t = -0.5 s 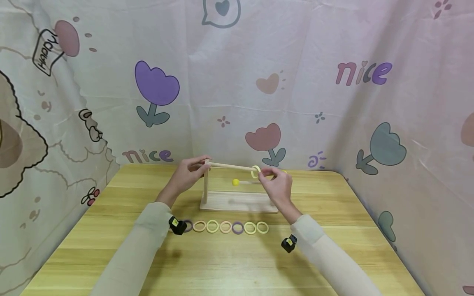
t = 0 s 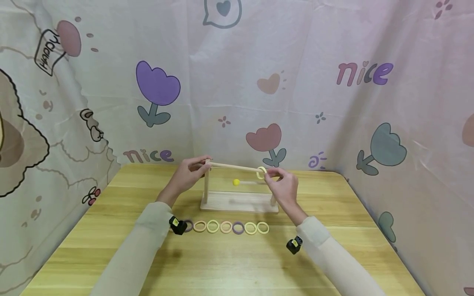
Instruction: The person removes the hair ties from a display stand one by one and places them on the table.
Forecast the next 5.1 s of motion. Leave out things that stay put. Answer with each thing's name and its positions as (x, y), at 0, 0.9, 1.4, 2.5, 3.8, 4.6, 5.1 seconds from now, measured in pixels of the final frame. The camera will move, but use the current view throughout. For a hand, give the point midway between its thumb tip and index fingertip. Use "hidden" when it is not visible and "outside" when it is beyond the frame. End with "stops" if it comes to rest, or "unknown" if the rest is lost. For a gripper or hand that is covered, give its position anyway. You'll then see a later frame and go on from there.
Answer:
yellow hair tie: (261, 173) (271, 175) (277, 177) (284, 175) (292, 198) (281, 224) (277, 226)
right hand: (263, 173) (273, 176) (279, 177) (287, 175) (294, 198) (279, 222) (276, 225)

